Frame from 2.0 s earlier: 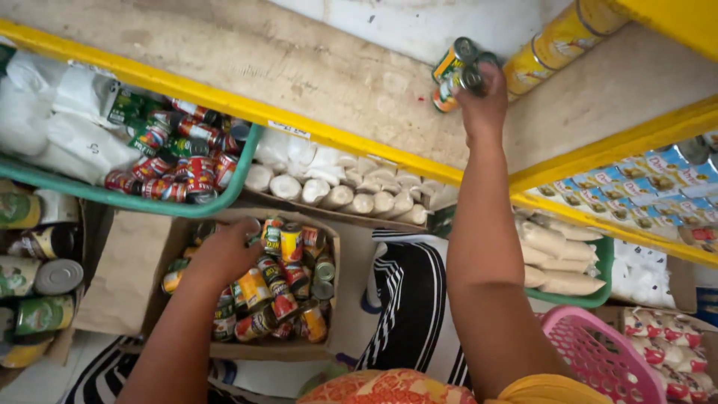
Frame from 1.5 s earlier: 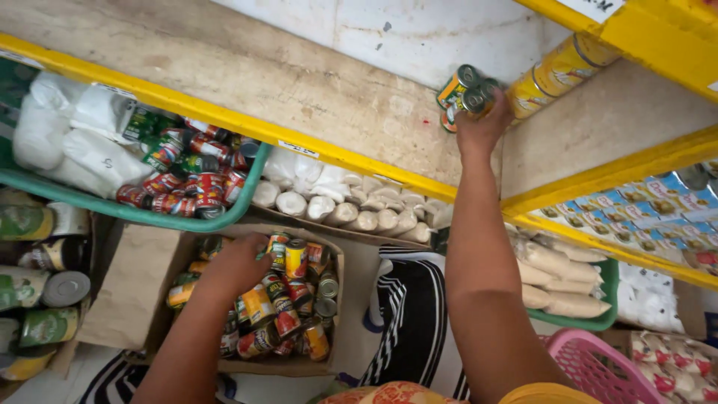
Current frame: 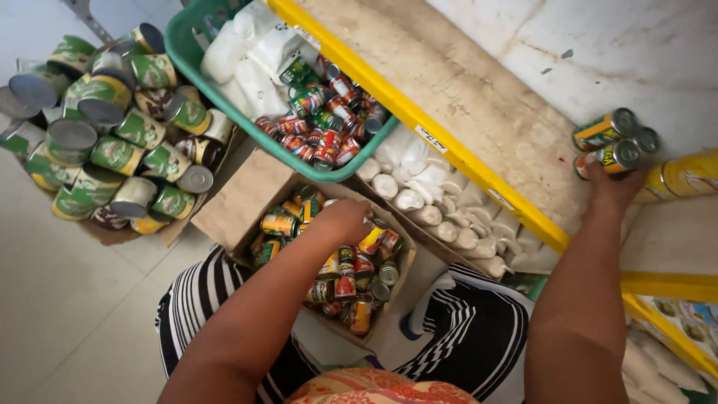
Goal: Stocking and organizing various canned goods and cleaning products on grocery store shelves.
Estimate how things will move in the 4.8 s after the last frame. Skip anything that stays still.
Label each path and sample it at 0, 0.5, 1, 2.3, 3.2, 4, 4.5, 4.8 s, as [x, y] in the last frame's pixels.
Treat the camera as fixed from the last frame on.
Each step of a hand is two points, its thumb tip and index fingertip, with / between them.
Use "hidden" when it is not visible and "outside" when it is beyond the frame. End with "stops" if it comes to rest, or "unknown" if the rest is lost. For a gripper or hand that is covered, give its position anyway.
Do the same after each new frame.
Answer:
green and orange sardine can: [606, 160] [608, 158] [574, 139] [527, 92] stops
green and orange sardine can: [604, 129] [601, 127] [570, 103] [531, 51] stops
green and orange sardine can: [642, 141] [640, 138] [605, 114] [565, 57] stops
left hand: [369, 226]/[366, 213] [370, 229]/[367, 214] [367, 228]/[365, 213] [309, 156]/[313, 145] [215, 325]/[211, 323] [210, 234]/[198, 226] [197, 224]/[195, 220] [209, 166]/[208, 151]
right hand: [588, 162]/[642, 150] [596, 149]/[643, 139] [572, 122]/[599, 111] [512, 131]/[531, 112] [482, 148]/[492, 138] [475, 158]/[489, 151] [470, 148]/[482, 139] [453, 140]/[462, 134]

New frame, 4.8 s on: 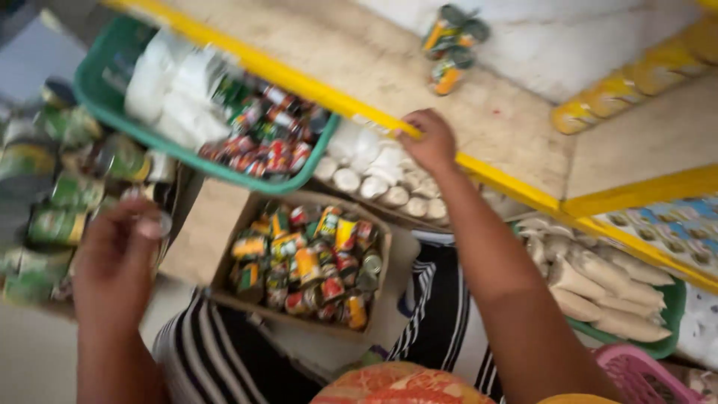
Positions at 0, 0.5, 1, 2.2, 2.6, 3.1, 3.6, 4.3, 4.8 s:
yellow and red can: [346, 233] [346, 233] [344, 243] [427, 116] [524, 102] [538, 105] [523, 99] [510, 89] [510, 89]
pair of yellow cans: [682, 54] [682, 54] [682, 54] [682, 54] [682, 54] [682, 54] [682, 54] [667, 43] [667, 36]
left hand: [156, 231]/[152, 216] [287, 201]/[278, 187] [298, 203]/[287, 185] [317, 192]/[318, 191] [317, 193]/[311, 187] [316, 195]/[309, 186] [316, 197]/[309, 187] [311, 190]/[305, 182] [317, 189]/[309, 178]
right hand: [398, 133]/[405, 124] [392, 139]/[397, 129] [351, 248]/[334, 219] [427, 115]/[439, 102] [511, 98]/[535, 91] [529, 98]/[554, 94] [513, 97]/[534, 89] [679, 14]/outside [639, 38]/outside

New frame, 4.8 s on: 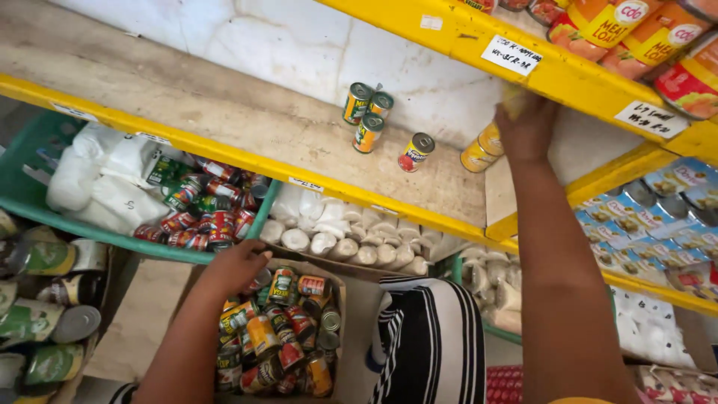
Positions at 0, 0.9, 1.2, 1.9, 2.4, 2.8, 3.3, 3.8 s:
pair of yellow cans: [515, 104] [251, 246] [157, 228] [42, 341] [62, 293] [8, 232] stops
left hand: [269, 256]/[261, 247] [241, 213]/[250, 208] [134, 206]/[145, 214] outside/[17, 329] [55, 273]/[53, 300] [68, 228]/[19, 223] [99, 270]/[53, 259] [105, 227]/[69, 209]
right hand: [501, 105]/[540, 71] [259, 238]/[259, 185] [266, 231]/[256, 188] [365, 241]/[361, 224] [361, 263]/[357, 243] [374, 259]/[369, 242] [366, 263]/[364, 244] [416, 194]/[422, 185]

